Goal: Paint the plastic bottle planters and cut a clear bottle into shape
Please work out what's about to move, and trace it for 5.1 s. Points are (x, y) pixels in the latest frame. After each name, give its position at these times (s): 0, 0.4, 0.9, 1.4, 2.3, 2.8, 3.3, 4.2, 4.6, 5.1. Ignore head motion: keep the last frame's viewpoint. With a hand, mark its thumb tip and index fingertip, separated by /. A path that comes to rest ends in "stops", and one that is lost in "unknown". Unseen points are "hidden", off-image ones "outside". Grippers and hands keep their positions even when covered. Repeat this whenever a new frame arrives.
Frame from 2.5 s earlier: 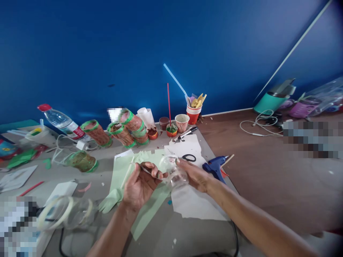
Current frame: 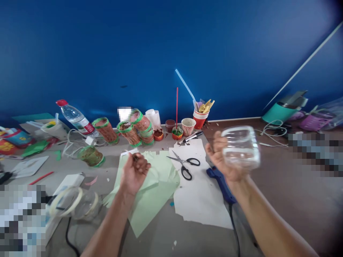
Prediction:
clear cut plastic bottle section: (240, 147) (201, 153) (199, 153) (198, 155) (185, 163) (186, 161) (182, 166) stops
thin white tape backing strip: (134, 157) (148, 164) (171, 232) (178, 245) (165, 247) stops
left hand: (132, 151)/(139, 157) (136, 155)/(152, 154) (181, 233)/(194, 236) (191, 248)/(204, 246) (175, 184)/(176, 165) (172, 182)/(176, 170) (169, 179)/(179, 174) (167, 176)/(178, 175) (168, 175)/(177, 169) (166, 175)/(176, 174)
right hand: (237, 137)/(214, 132) (218, 145)/(190, 144) (216, 146)/(192, 145) (214, 149)/(189, 148) (191, 155)/(182, 151) (191, 153)/(184, 150) (184, 158)/(180, 154) stops

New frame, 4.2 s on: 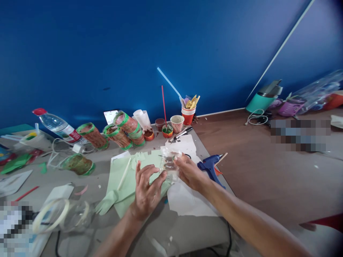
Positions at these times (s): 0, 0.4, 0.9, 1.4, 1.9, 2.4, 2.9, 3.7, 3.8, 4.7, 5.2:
clear cut plastic bottle section: (171, 164) (171, 163) (170, 163) (171, 162) (166, 175) (147, 159) (146, 160) (147, 164) (144, 163) (159, 167) (149, 167)
black-handled scissors: (172, 161) (172, 161) (172, 161) (172, 161) (172, 161) (176, 160) (174, 161) (177, 158) stops
left hand: (159, 176)/(168, 174) (159, 175)/(166, 168) (158, 175)/(166, 173) (155, 175)/(154, 163) (158, 175)/(161, 158) (147, 167)/(137, 154) (148, 167)/(138, 155) (140, 164)/(136, 155) (138, 163)/(134, 153) (139, 184)/(149, 159) (143, 168)/(150, 160)
right hand: (174, 156)/(169, 154) (173, 157)/(169, 152) (172, 158)/(169, 153) (175, 156)/(170, 149) (172, 169)/(165, 150) (177, 165)/(176, 157) (178, 166)/(179, 161) (182, 161)/(180, 160) (180, 159)/(178, 156) (174, 160)/(170, 156) (181, 158)/(169, 158)

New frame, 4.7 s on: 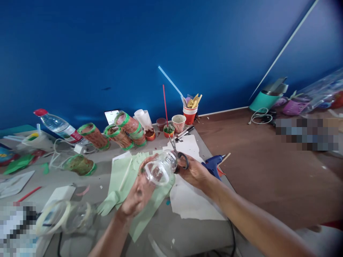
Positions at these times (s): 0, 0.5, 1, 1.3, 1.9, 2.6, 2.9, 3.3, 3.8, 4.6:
clear cut plastic bottle section: (160, 168) (150, 168) (143, 166) (144, 167) (143, 166) (147, 168) (144, 167) (151, 169) (145, 167) (149, 168)
black-handled scissors: (178, 156) (178, 157) (177, 171) (177, 171) (173, 176) (179, 169) (177, 171) (183, 158) (179, 171) (181, 161)
left hand: (140, 186)/(150, 161) (144, 170)/(152, 161) (136, 168)/(144, 159) (136, 168)/(142, 155) (138, 166)/(139, 153) (143, 167)/(146, 156) (139, 166)/(143, 155) (148, 171)/(146, 154) (140, 166)/(145, 159) (149, 169)/(146, 154)
right hand: (176, 161)/(172, 157) (183, 159)/(171, 159) (186, 169)/(174, 178) (184, 169)/(173, 180) (176, 178)/(167, 181) (187, 167)/(175, 177) (184, 170)/(172, 181) (190, 159)/(180, 168) (186, 170)/(178, 180) (187, 161)/(177, 170)

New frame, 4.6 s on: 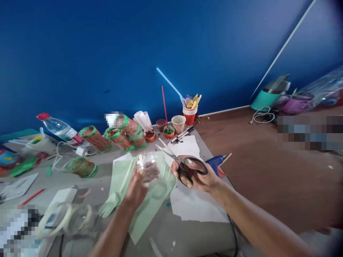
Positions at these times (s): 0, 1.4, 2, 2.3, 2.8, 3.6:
clear cut plastic bottle section: (148, 169) (154, 172) (155, 173) (157, 174) (168, 168) (164, 169)
black-handled scissors: (180, 162) (177, 159) (178, 162) (186, 157) stops
left hand: (149, 170)/(146, 155) (142, 168)/(151, 157) (146, 168)/(155, 165) (148, 169)/(157, 169) (155, 171)/(153, 158) (152, 174)/(154, 176)
right hand: (186, 162)/(177, 171) (179, 166)/(177, 147) (181, 168)/(175, 163) (171, 167)/(167, 154) (168, 176)/(168, 152) (163, 182)/(165, 156)

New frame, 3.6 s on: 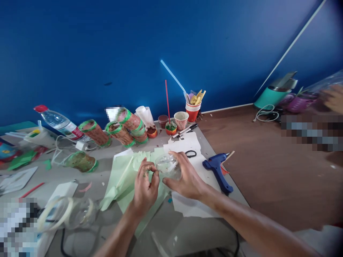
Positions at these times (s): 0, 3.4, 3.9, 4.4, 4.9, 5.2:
clear cut plastic bottle section: (167, 166) hidden (181, 163) (193, 139) (174, 154) (171, 157)
thin white tape backing strip: (156, 169) (139, 165) (131, 164) (139, 161) hidden hidden
left hand: (155, 170)/(157, 172) (135, 158)/(134, 163) (131, 158)/(127, 163) (134, 158)/(131, 160) (157, 177)/(160, 164) (158, 171)/(158, 164)

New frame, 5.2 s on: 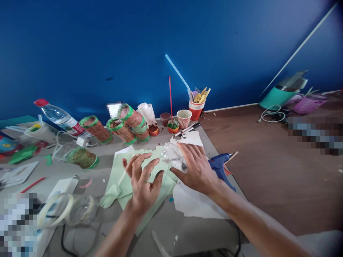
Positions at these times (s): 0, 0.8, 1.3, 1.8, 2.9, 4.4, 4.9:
clear cut plastic bottle section: (174, 156) (172, 160) (182, 149) (192, 143) hidden (178, 159) (173, 164)
thin white tape backing strip: hidden (161, 173) (155, 167) (135, 195) (148, 187) (184, 230) (210, 196)
light green paper sheet: (129, 183) (129, 183) (129, 183) (129, 183) (139, 199) (136, 182) (136, 186)
left hand: (160, 170)/(160, 163) (161, 171)/(164, 174) (158, 172)/(161, 174) (151, 178)/(159, 164) (146, 187)/(160, 177) (183, 215)/(183, 219) (197, 222)/(217, 231)
right hand: (171, 168)/(175, 143) (170, 169)/(174, 145) (179, 158)/(185, 137) (195, 143)/(191, 135) unknown

